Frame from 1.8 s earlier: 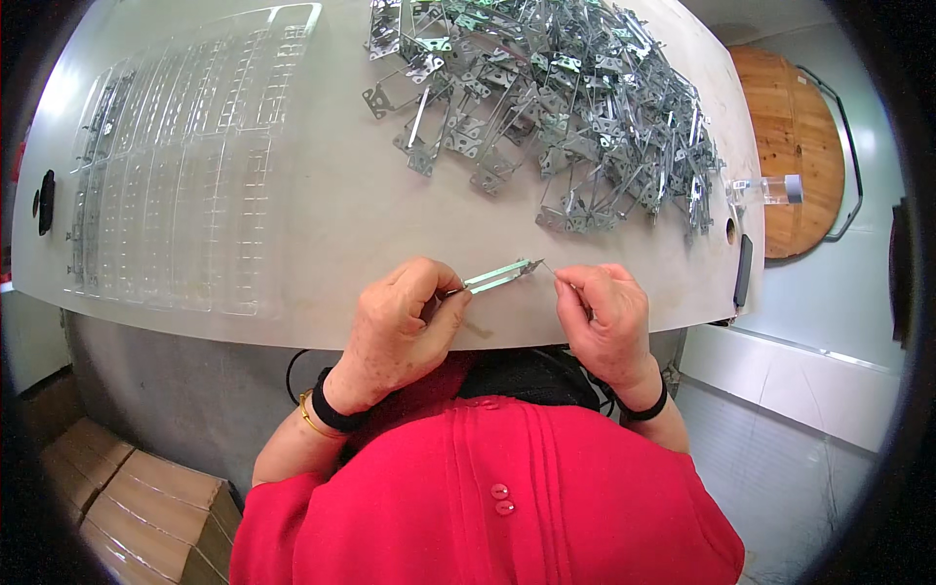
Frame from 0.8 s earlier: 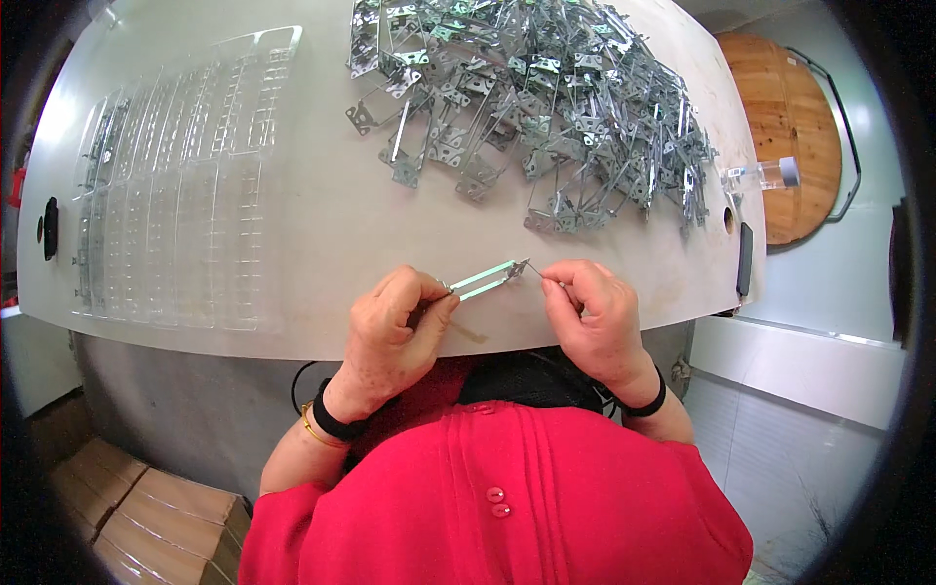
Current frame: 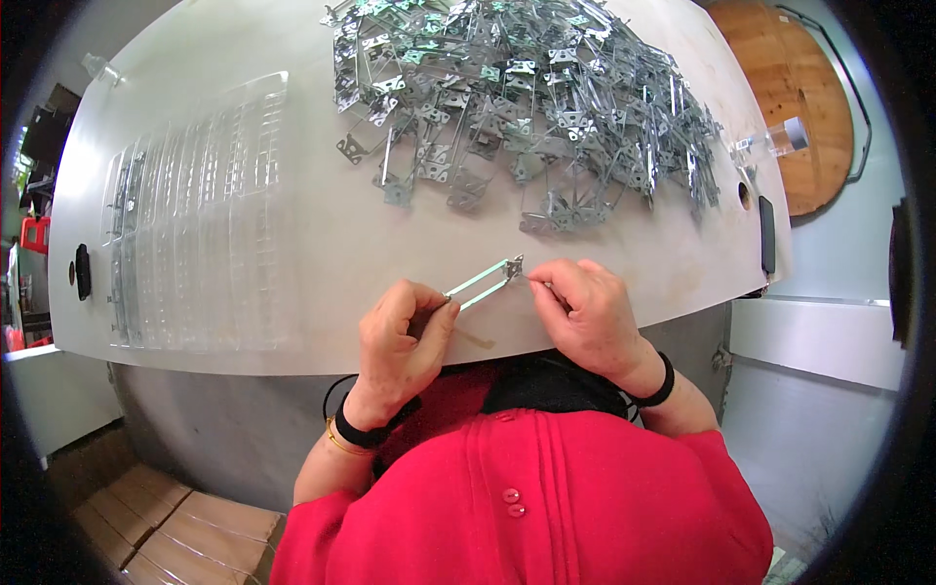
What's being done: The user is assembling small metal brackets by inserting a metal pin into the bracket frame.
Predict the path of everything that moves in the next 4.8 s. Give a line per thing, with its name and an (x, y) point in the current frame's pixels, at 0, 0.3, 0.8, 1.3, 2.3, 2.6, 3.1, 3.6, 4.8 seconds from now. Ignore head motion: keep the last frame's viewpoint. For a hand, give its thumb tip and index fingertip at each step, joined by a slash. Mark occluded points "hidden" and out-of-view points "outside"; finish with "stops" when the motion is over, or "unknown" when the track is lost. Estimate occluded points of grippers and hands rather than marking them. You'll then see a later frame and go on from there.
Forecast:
thin metal pin: (529, 279) (532, 278) (528, 277) (530, 277) (525, 279) (533, 277) (532, 274) (530, 274) (516, 262)
right hand: (539, 286)/(541, 283) (544, 286)/(542, 280) (540, 287)/(537, 277) (544, 282)/(537, 276) (538, 285)/(536, 280) (548, 288)/(548, 283) (543, 283)/(545, 282) (545, 284)/(545, 278) (529, 267)/(527, 269)

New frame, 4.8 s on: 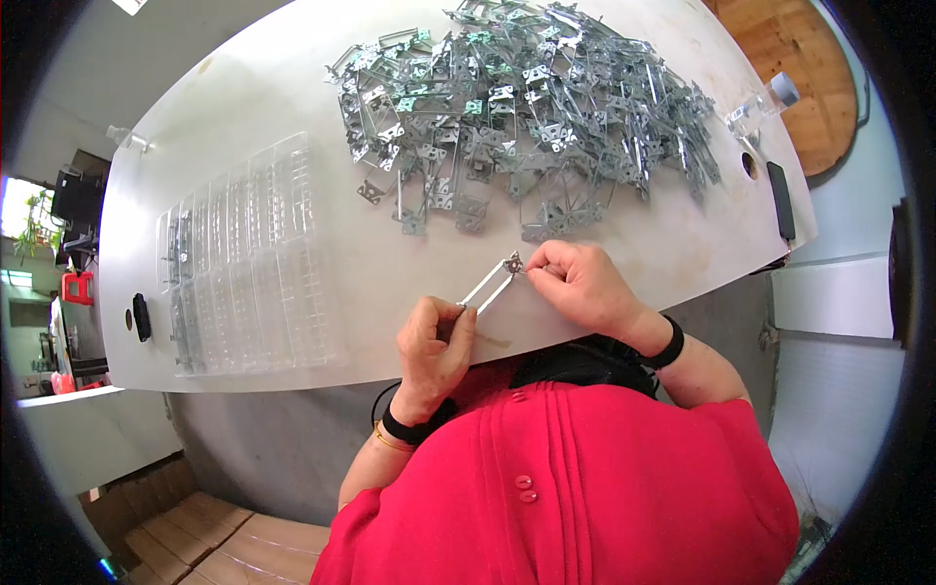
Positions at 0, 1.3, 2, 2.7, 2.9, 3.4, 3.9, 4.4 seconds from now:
thin metal pin: (525, 268) (523, 262) (522, 264) (524, 265) (524, 265) (612, 234) (647, 219) (647, 219)
left hand: (471, 310)/(456, 318) (459, 312)/(445, 319) (463, 310)/(449, 319) (464, 309)/(450, 319) (465, 311)/(451, 319) (443, 316)/(445, 306) (415, 327)/(420, 317) (445, 307)/(434, 296)
right hand: (536, 271)/(537, 273) (534, 266)/(532, 265) (533, 265)/(533, 265) (532, 264)/(531, 264) (534, 267)/(532, 265) (622, 236)/(618, 239) (661, 223)/(653, 224) (661, 223)/(653, 224)

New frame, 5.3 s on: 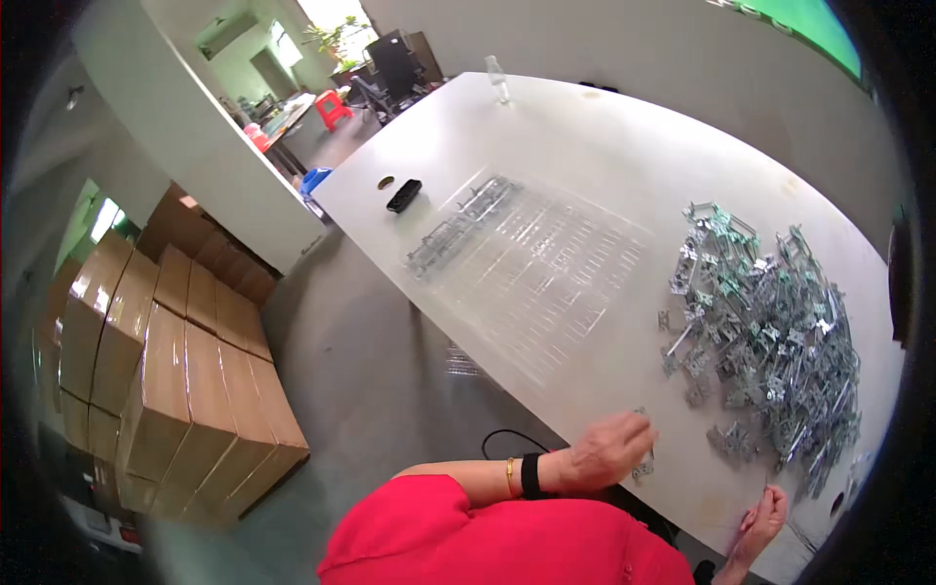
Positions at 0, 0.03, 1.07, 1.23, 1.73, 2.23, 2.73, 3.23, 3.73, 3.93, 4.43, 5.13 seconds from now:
metal bracket frame: (642, 445) (642, 441) (668, 434) (653, 423) (641, 424) (643, 426) (644, 428) (648, 428) (653, 430) (653, 430) (647, 430) (645, 428)
thin metal pin: (766, 483) (768, 480) hidden hidden (734, 477) (679, 431) (676, 433) (680, 432) stops
left hand: (639, 445)/(654, 422) (641, 456)/(658, 432) (656, 469)/(666, 456) (633, 430)/(637, 418) (617, 422)/(617, 411) (619, 426)/(620, 416) (619, 429)/(621, 421) (624, 430)/(625, 421) (631, 430)/(630, 421) (631, 430)/(630, 422) (624, 430)/(627, 421) (621, 428)/(623, 418)
right hand: (771, 491)/(768, 490) (772, 491)/(768, 489) (774, 486)/(771, 483) (772, 488)/(768, 487) (736, 487)/(735, 487) (676, 441)/(681, 435) (677, 441)/(681, 439) (682, 440)/(684, 439) stops

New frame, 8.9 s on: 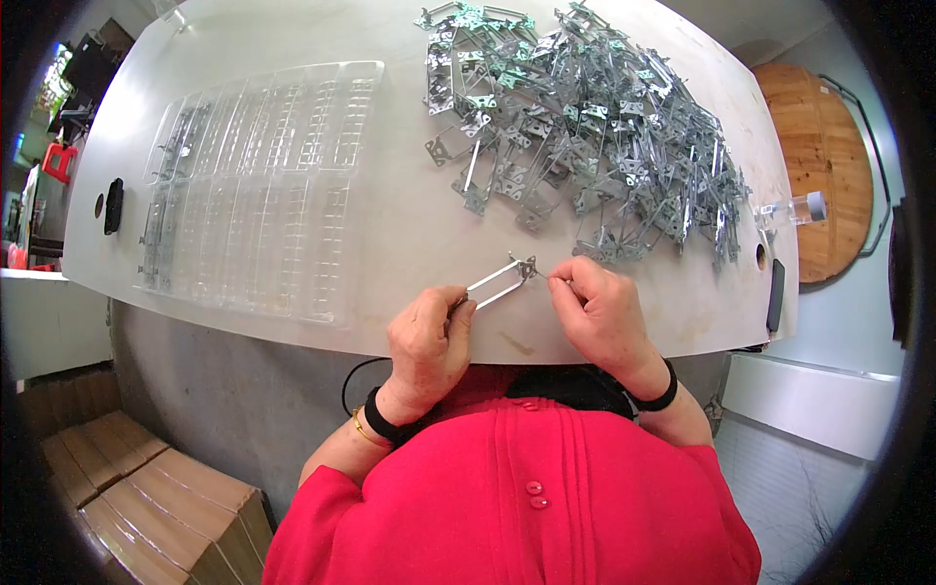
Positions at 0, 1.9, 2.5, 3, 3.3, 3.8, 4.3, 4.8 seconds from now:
metal bracket frame: (494, 284) (493, 281) (493, 281) (494, 280) (495, 280) (487, 279) (505, 269) (525, 278)
thin metal pin: (546, 276) (544, 275) (544, 274) (543, 274) (547, 272) (619, 285) (645, 286) (647, 285)
right hand: (557, 282)/(560, 283) (558, 280)/(559, 281) (556, 280)/(558, 280) (555, 279)/(556, 280) (562, 279)/(562, 277) (633, 290)/(631, 291) (658, 292)/(651, 291) (658, 293)/(651, 289)

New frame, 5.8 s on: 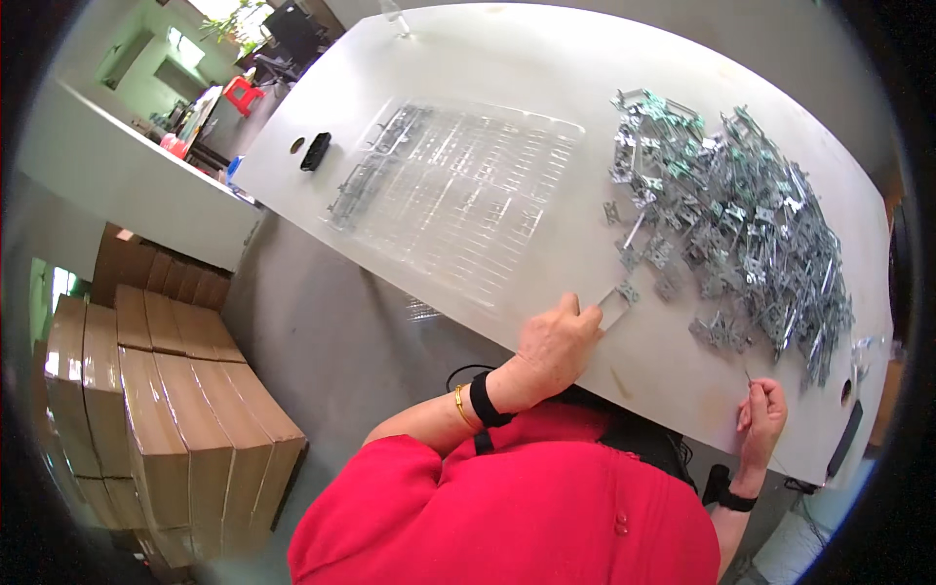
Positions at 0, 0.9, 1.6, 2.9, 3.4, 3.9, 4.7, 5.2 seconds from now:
metal bracket frame: (608, 309) (339, 203) (360, 189) (369, 206) (408, 198) stops
thin metal pin: (747, 376) (776, 354) (775, 358) (770, 360) (758, 362) (749, 371) (747, 381) (747, 378)
metal bracket frame: (633, 215) (633, 215) (633, 215) (633, 215) (633, 215) (633, 215) (632, 192) (611, 182)
left hand: (595, 332)/(588, 326) (353, 221)/(349, 224) (370, 213)/(366, 214) (357, 231)/(368, 223) (394, 220)/(396, 214) (607, 251)/(598, 245) (626, 208)/(613, 193) (604, 181)/(588, 169)
right hand: (757, 385)/(752, 385) (776, 365)/(772, 368) (777, 368)/(773, 370) (776, 368)/(771, 372) (765, 369)/(759, 370) (757, 379)/(752, 379) (755, 389)/(749, 388) (754, 388)/(749, 387)

